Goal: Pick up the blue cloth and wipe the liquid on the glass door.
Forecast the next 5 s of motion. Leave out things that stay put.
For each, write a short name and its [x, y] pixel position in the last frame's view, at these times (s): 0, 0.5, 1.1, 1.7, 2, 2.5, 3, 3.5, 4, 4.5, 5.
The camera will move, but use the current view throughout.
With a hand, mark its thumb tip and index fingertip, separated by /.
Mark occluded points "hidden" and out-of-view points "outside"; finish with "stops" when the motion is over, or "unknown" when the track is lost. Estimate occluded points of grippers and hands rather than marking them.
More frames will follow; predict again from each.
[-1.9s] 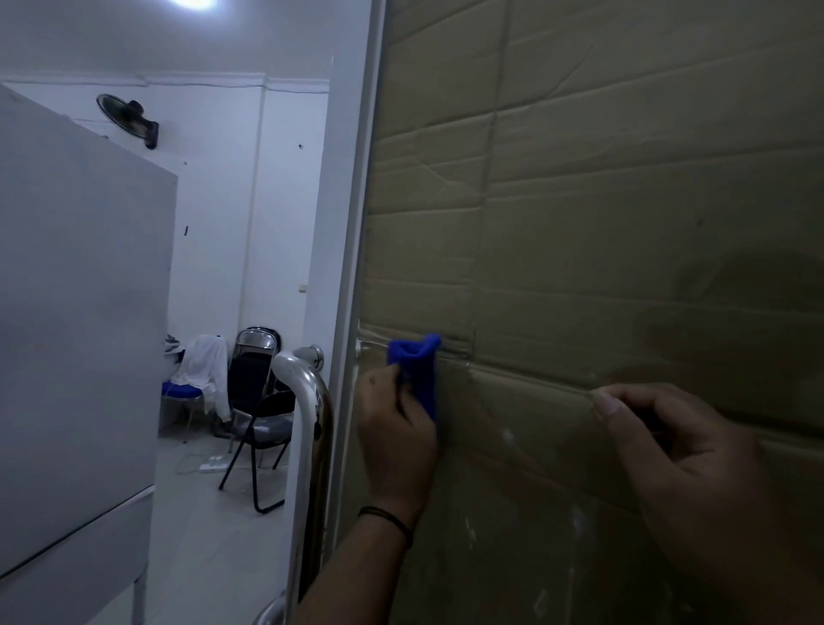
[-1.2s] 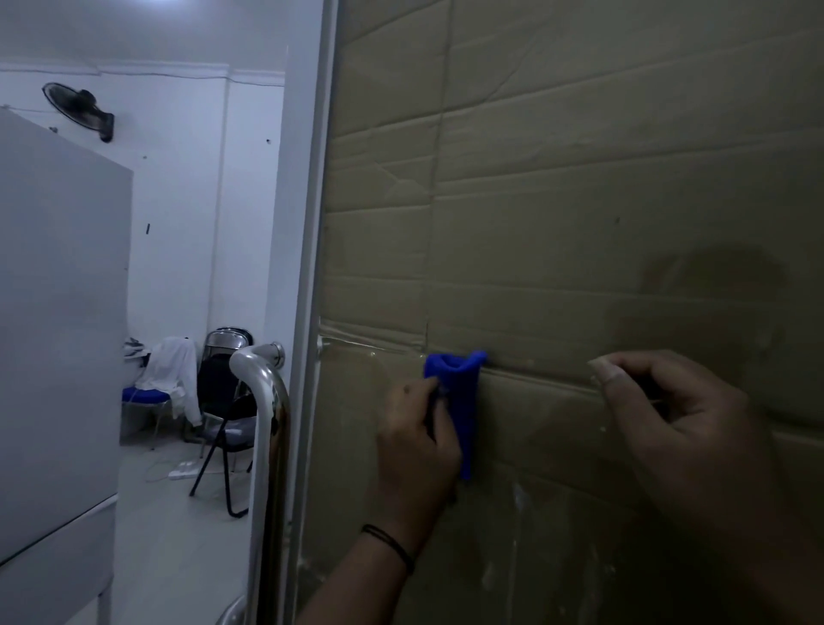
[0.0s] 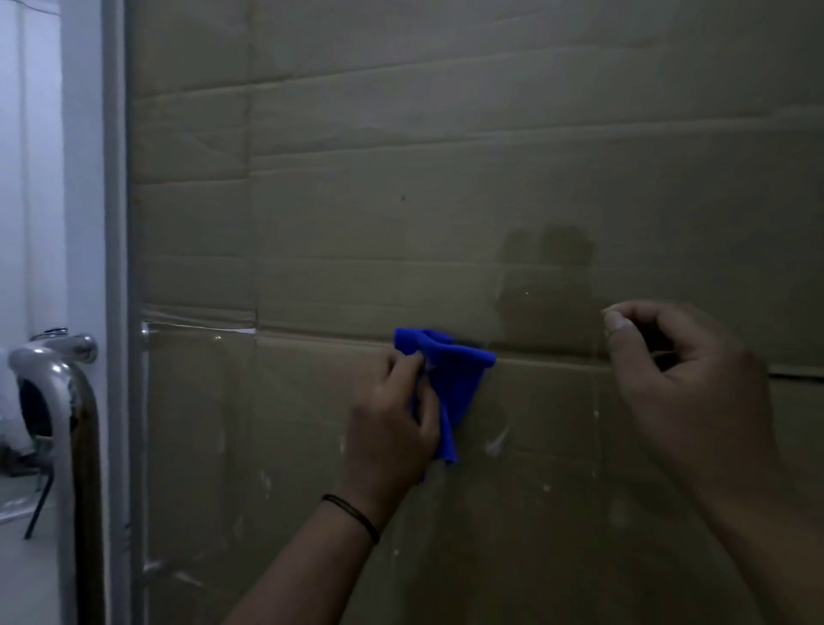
blue cloth: [448, 376] [431, 416] [406, 439] [446, 361] [421, 358] [596, 311] [525, 259] [732, 332] outside outside outside
left hand: [418, 381]/[423, 371] [419, 383]/[432, 373] [407, 411]/[411, 381] [442, 393]/[442, 380] [412, 343]/[405, 347] [578, 347]/[578, 345] [518, 283]/[516, 271] [697, 352]/[698, 347] outside/[808, 402] outside outside
right hand: [617, 316]/[603, 324] [445, 399]/[421, 367] [432, 396]/[411, 394] [584, 364]/[574, 372] [630, 351]/[616, 362] [737, 345]/[717, 349] outside outside outside outside outside

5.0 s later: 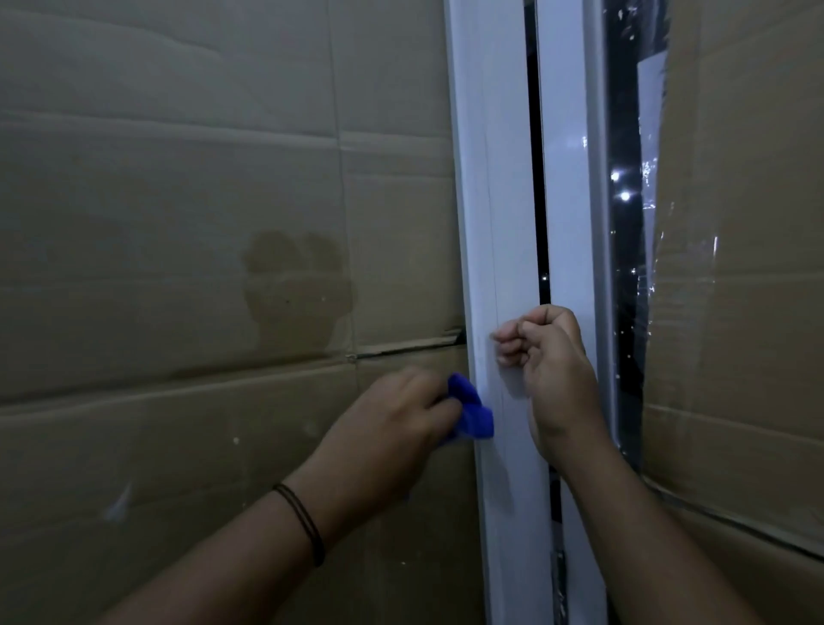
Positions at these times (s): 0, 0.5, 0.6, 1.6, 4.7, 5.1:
blue cloth: [469, 411] [474, 447] [474, 462] outside [267, 465] [232, 458]
left hand: [440, 443]/[447, 428] [444, 484]/[459, 462] [451, 501]/[460, 477] outside outside outside
right hand: [521, 331]/[516, 324] [516, 329]/[512, 324] [510, 333]/[507, 327] outside [266, 517]/[282, 464] [227, 474]/[248, 434]

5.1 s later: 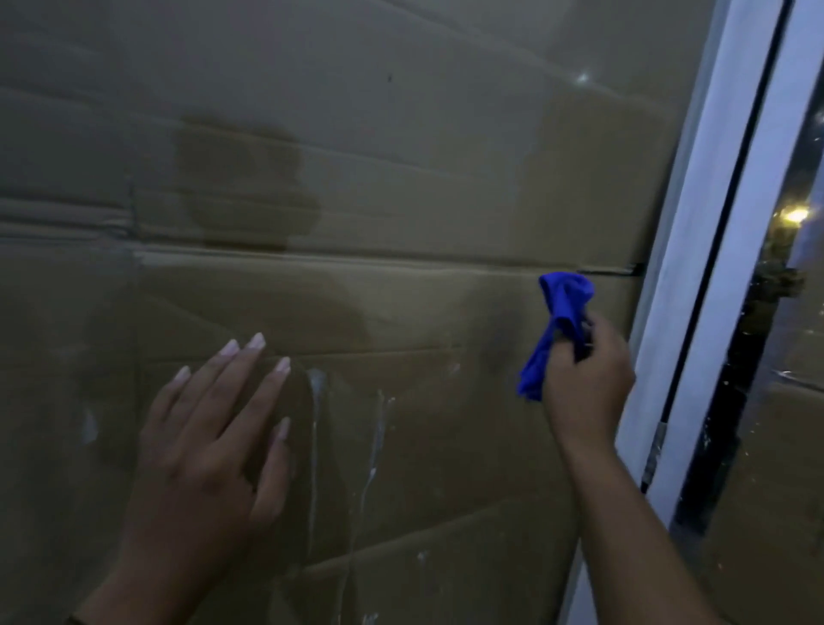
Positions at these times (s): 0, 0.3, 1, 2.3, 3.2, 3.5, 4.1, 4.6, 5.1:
blue cloth: [560, 322] [480, 331] [530, 361] [454, 362] [210, 416] [294, 396] [118, 457] [58, 384] [42, 259]
left hand: [276, 416]/[278, 362] [226, 422]/[226, 365] [226, 438]/[229, 382] outside outside outside outside outside outside
right hand: [565, 330]/[569, 308] [486, 367]/[492, 330] [531, 393]/[543, 360] [458, 387]/[474, 354] [218, 464]/[227, 408] [294, 417]/[321, 377] [139, 479]/[145, 423] [115, 441]/[80, 378] [114, 310]/[91, 253]

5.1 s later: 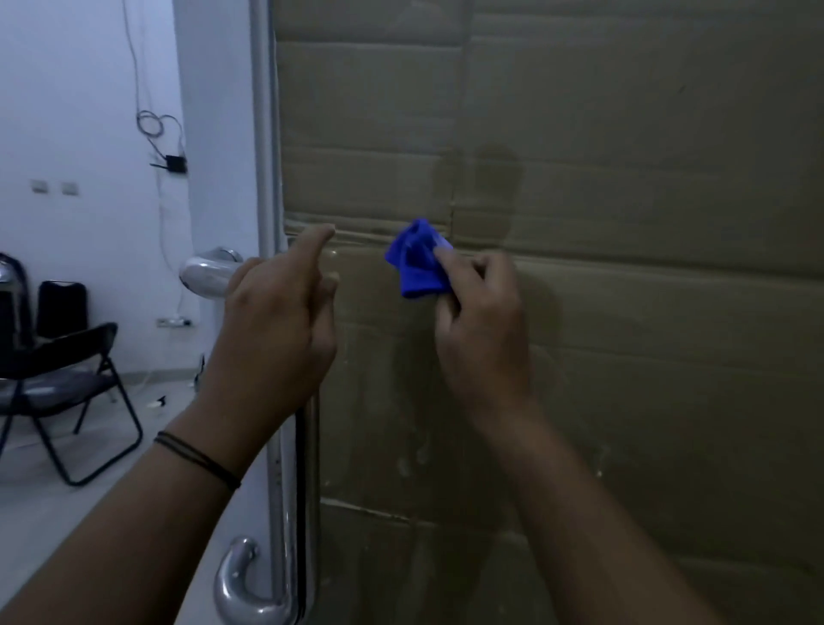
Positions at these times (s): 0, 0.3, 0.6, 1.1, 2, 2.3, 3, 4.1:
blue cloth: [418, 258] [344, 300] [330, 416] [354, 402] [359, 474] [472, 335] [539, 358] [528, 553]
left hand: [330, 283]/[333, 238] [314, 273]/[319, 232] [307, 282]/[320, 237] [324, 290]/[336, 263] [337, 310]/[338, 309] [341, 318]/[334, 318] [348, 316]/[332, 315] [505, 525]/[505, 495]
right hand: [451, 293]/[441, 255] [356, 323]/[346, 298] [335, 431]/[322, 409] [352, 450]/[337, 413] [374, 475]/[364, 451] [505, 359]/[493, 324] [575, 395]/[565, 352] [534, 533]/[536, 518]

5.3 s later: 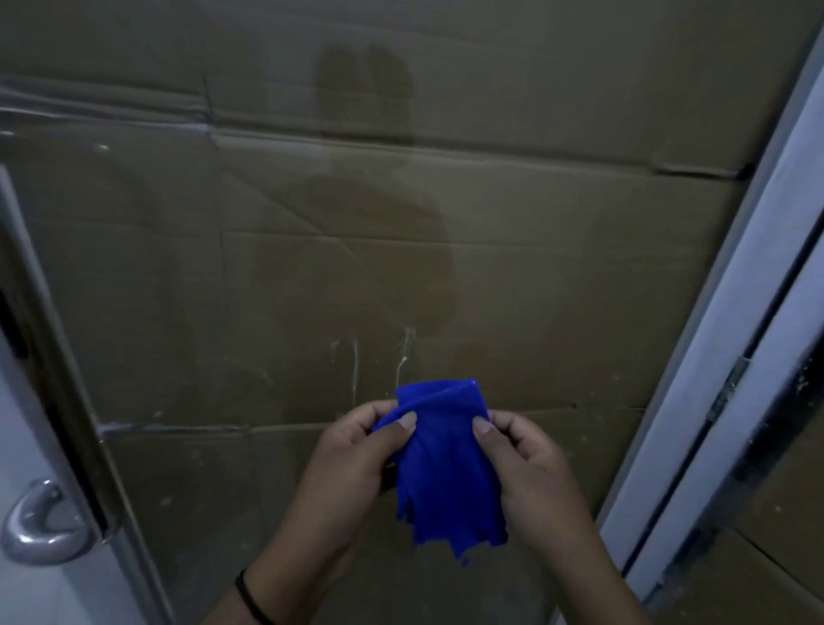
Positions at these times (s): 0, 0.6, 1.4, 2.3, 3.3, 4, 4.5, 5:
blue cloth: [444, 464] [410, 478] [211, 441] [190, 379] [142, 369] [182, 374] [342, 377] [248, 339]
left hand: [413, 419]/[431, 415] [422, 441]/[437, 433] [204, 416]/[185, 409] [207, 400]/[204, 377] [165, 390]/[150, 367] [195, 381]/[182, 357] [367, 401]/[363, 357] [273, 353]/[242, 335]
right hand: [471, 416]/[453, 423] [444, 422]/[422, 431] [289, 406]/[282, 423] [334, 353]/[323, 355] [354, 315]/[343, 314] [425, 306]/[415, 306] [469, 307]/[462, 306] [548, 310]/[545, 307]

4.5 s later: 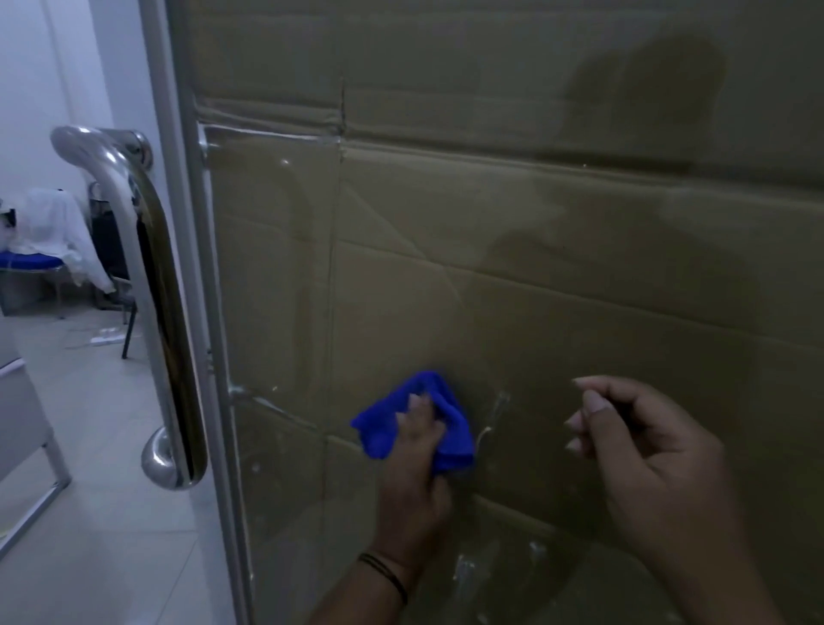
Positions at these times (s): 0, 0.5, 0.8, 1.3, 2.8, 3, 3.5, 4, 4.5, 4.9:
blue cloth: [415, 420] [332, 350] [471, 415] [356, 378] outside outside [798, 559] outside outside outside
left hand: [435, 459]/[444, 406] [348, 372]/[331, 344] [503, 444]/[489, 382] [372, 400]/[353, 365] outside [795, 557]/[763, 499] [801, 572]/outside [725, 550]/[770, 568] outside outside
right hand: [588, 394]/[572, 391] [740, 445]/[731, 440] [817, 470]/[811, 467] outside outside outside outside outside outside outside

